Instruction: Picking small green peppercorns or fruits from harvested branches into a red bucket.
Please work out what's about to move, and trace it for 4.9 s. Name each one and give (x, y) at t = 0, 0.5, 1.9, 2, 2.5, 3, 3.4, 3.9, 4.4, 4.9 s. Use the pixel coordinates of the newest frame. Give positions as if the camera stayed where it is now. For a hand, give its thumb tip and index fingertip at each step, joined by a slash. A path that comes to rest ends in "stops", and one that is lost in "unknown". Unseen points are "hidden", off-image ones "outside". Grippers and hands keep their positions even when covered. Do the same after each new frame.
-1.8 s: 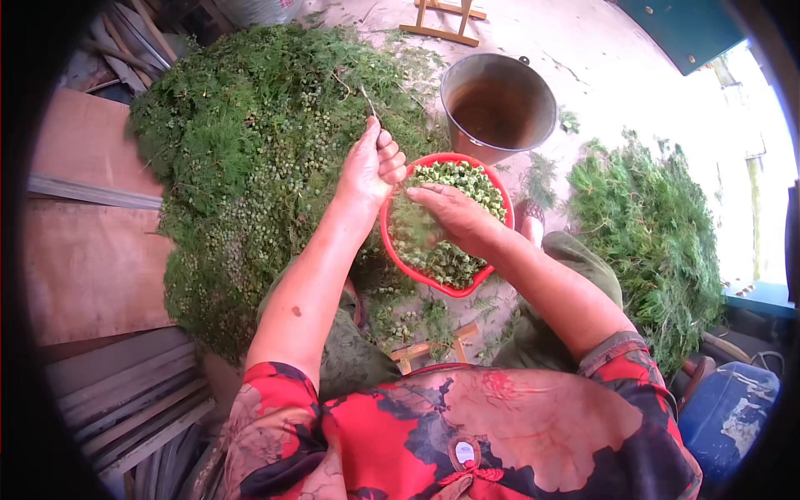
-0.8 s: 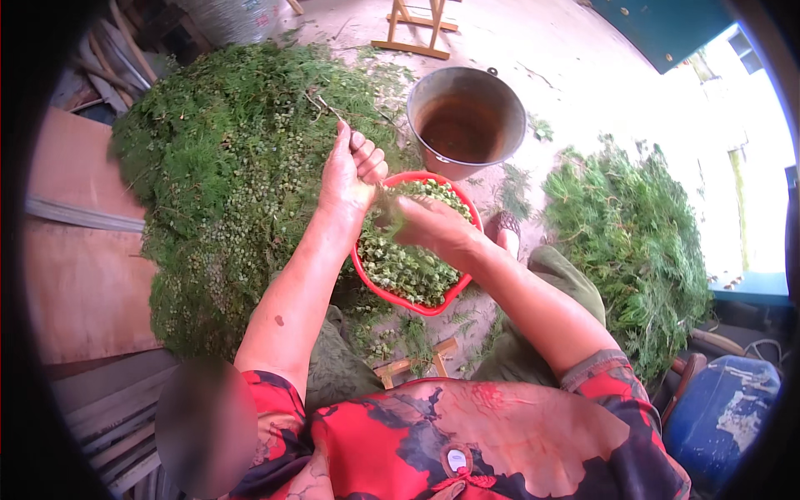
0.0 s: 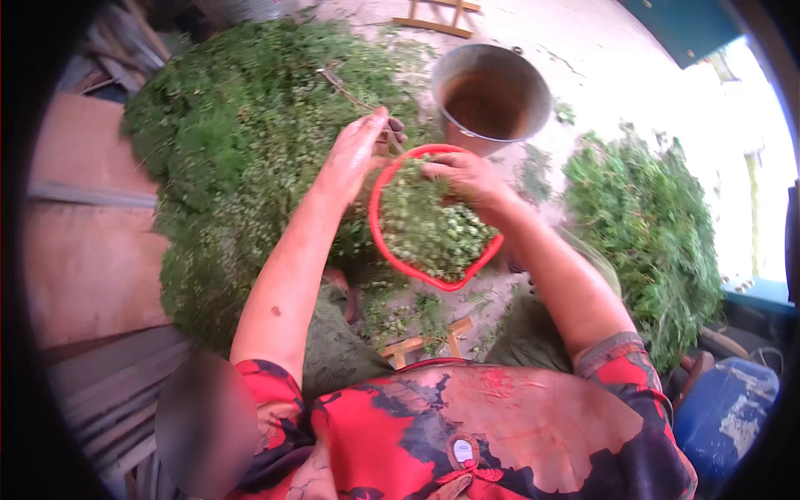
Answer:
small green cypress sprig: hidden hidden (405, 151) (431, 170) hidden hidden hidden hidden hidden hidden
feathery green cypress sprig: hidden hidden hidden hidden hidden (326, 233) (309, 198) (343, 196) (480, 206) (464, 194)
left hand: (385, 112)/(397, 128) (261, 219)/(260, 226) (401, 154)/(417, 152) (421, 160)/(429, 152) (313, 273)/(300, 263) (318, 271)/(306, 261) (268, 226)/(261, 226) (274, 228)/(270, 239) (398, 273)/(391, 283) (417, 269)/(408, 276)
right hand: (423, 167)/(418, 171) (623, 97)/(600, 81) (406, 188)/(399, 176) (412, 191)/(414, 191) (628, 109)/(601, 95) (517, 106)/(499, 107) (512, 109)/(497, 110) (470, 177)/(461, 164) (440, 275)/(436, 250) (436, 236)/(440, 226)

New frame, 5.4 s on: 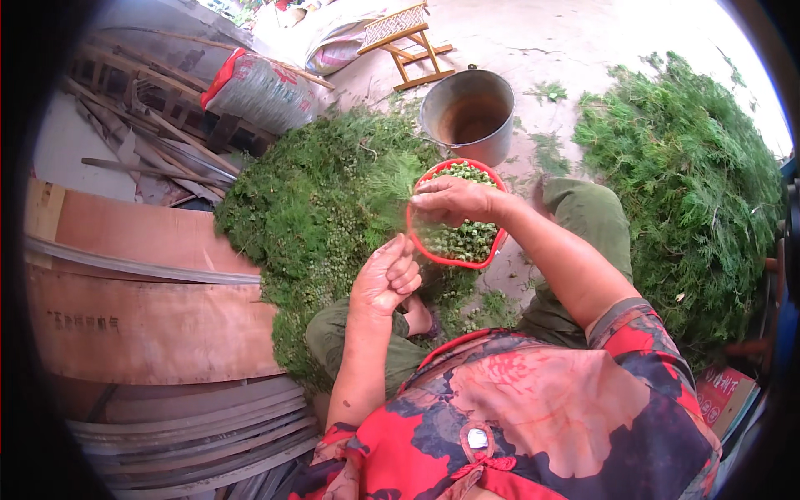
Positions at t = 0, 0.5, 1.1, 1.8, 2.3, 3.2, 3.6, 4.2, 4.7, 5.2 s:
feathery green cypress sprig: (402, 190) (388, 194) (383, 198) (390, 191) (405, 198) (415, 151) hidden hidden hidden hidden
short cypress sprig with cones: hidden hidden hidden hidden hidden hidden hidden hidden (380, 219) (402, 194)
left hand: (396, 238)/(402, 252) (375, 252)/(383, 266) (377, 250)/(385, 262) (375, 250)/(385, 263) (389, 255)/(399, 269) (396, 231)/(406, 235) (381, 286)/(379, 287) (375, 276)/(371, 279) (339, 199)/(352, 202) (377, 170)/(386, 176)
right hand: (419, 199)/(429, 209) (407, 223)/(403, 231) (435, 178)/(427, 179) (443, 157)/(438, 159) (404, 226)/(400, 235) (424, 193)/(430, 202) (482, 66)/(460, 69) (425, 159)/(424, 167) (411, 189)/(411, 192) (403, 191)/(417, 191)

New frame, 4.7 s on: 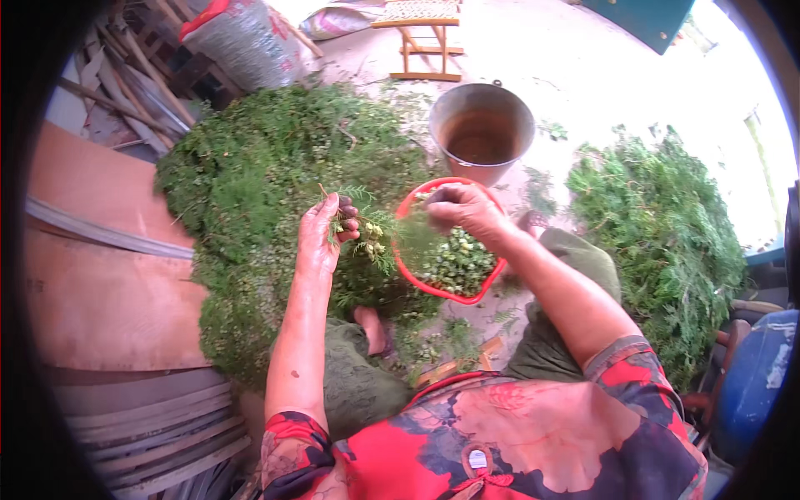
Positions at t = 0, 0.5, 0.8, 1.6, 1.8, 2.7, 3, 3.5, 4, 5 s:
short cypress sprig with cones: (379, 231) (409, 206) (414, 213) (439, 182) (437, 200) (422, 207) hidden hidden hidden hidden
bushy cypress sprig with pale cones: hidden hidden hidden hidden hidden hidden hidden (351, 217) (337, 193) (414, 212)
left hand: (332, 195)/(345, 202) (386, 170)/(392, 179) (383, 166)/(388, 173) (401, 171)/(409, 177) (388, 166)/(394, 170) (386, 171)/(398, 182) (307, 203)/(315, 207) (345, 237)/(338, 245) (294, 187)/(303, 180) (404, 183)/(400, 185)
right hand: (433, 208)/(429, 211) (413, 204)/(423, 205) (432, 210)/(440, 215) (434, 193)/(436, 207) (434, 219)/(445, 228) (446, 218)/(452, 218) (631, 118)/(605, 98) (515, 143)/(500, 147) (443, 184)/(433, 197) (423, 195)/(426, 168)

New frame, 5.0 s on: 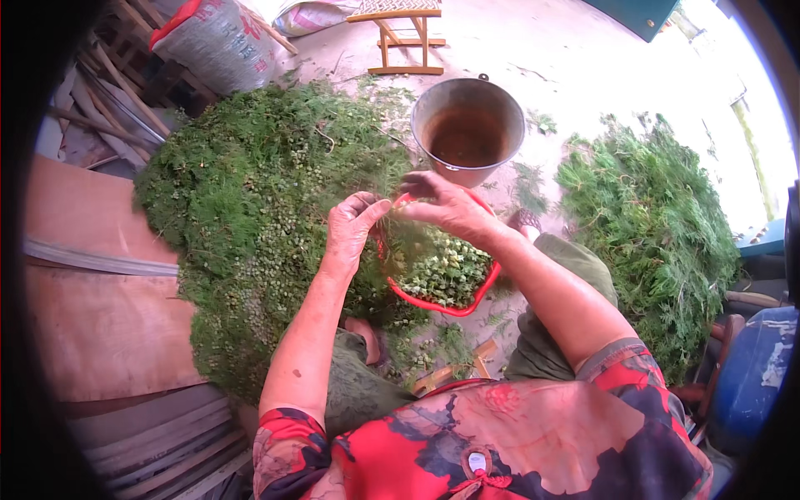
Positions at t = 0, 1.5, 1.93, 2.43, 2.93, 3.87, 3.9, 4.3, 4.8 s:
left hand: (385, 200)/(381, 201) (354, 173)/(359, 184) (381, 181)/(383, 196) (385, 176)/(387, 191) (372, 172)/(374, 188) (392, 177)/(394, 186) (393, 177)/(394, 186) (367, 169)/(371, 181) (354, 179)/(359, 190)
right hand: (406, 214)/(408, 181) (446, 194)/(446, 197) (414, 224)/(420, 223) (412, 223)/(419, 226) (415, 221)/(424, 223) (418, 213)/(431, 236) (421, 215)/(434, 237) (423, 210)/(422, 223) (406, 219)/(410, 213)

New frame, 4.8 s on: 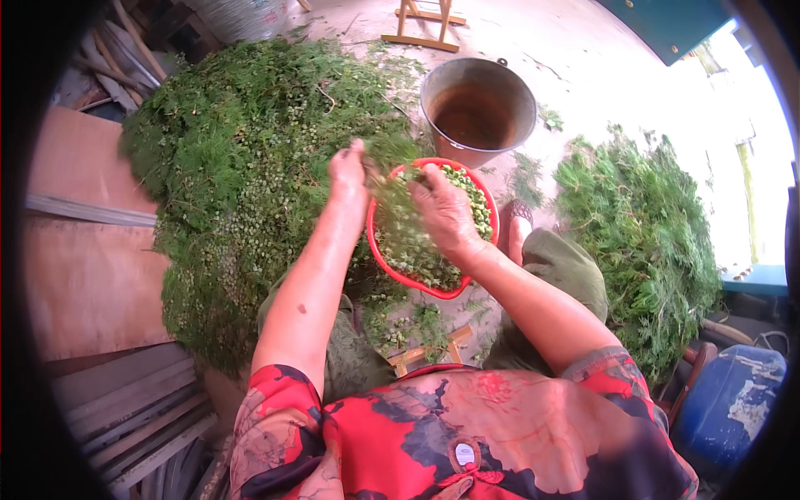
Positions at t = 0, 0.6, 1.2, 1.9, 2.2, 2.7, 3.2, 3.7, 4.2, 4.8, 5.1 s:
bushy cypress sprig with pale cones: (395, 200) (410, 184) (412, 192) (395, 185) (406, 187) (407, 193) (383, 194) (398, 197) hidden hidden hidden
left hand: (360, 139)/(364, 151) (379, 137)/(381, 149) (396, 139)/(393, 148) (347, 134)/(349, 144) (367, 136)/(367, 148) (380, 142)/(380, 153) (334, 143)/(344, 139) (378, 148)/(378, 157) (275, 185)/(277, 188) (334, 187)/(324, 190) (309, 190)/(304, 191)
right hand: (412, 189)/(416, 183) (417, 190)/(422, 186) (415, 191)/(431, 174) (426, 206)/(419, 194) (410, 202)/(424, 184) (407, 188)/(411, 187) (425, 199)/(425, 194) (416, 188)/(404, 194) (736, 172)/(722, 113) (522, 141)/(503, 146) (505, 141)/(488, 145)

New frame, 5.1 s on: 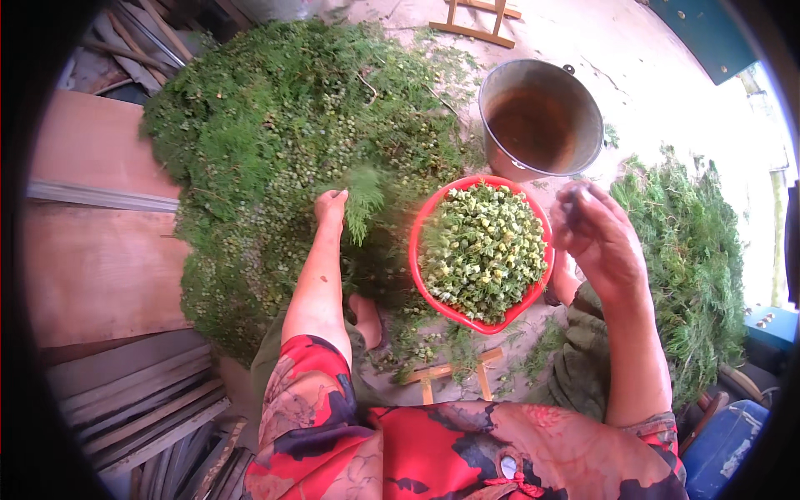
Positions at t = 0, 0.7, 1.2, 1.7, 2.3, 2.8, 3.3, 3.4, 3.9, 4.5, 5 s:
large leafy cypress sprig with cones: (362, 200) (456, 225) (439, 227) (451, 275) (458, 278) (461, 275) (449, 269) (456, 273) (449, 267) (433, 239) (459, 266)
left hand: (341, 192)/(336, 192) (448, 240)/(454, 237) (436, 178)/(434, 180) (442, 197)/(445, 194) (443, 188)/(445, 191) (441, 183)/(441, 188) (417, 177)/(418, 181) (435, 182)/(436, 186) (409, 169)/(410, 173) (382, 161)/(384, 174) (443, 187)/(441, 201)
right hand: (588, 190)/(567, 190) (454, 237)/(447, 207) (456, 248)/(465, 218) (459, 224)/(466, 217) (468, 211)/(466, 216) (480, 228)/(482, 221) (484, 220)/(480, 218) (468, 223)/(469, 217) (463, 239)/(468, 244) (491, 245)/(489, 242) (447, 258)/(469, 234)

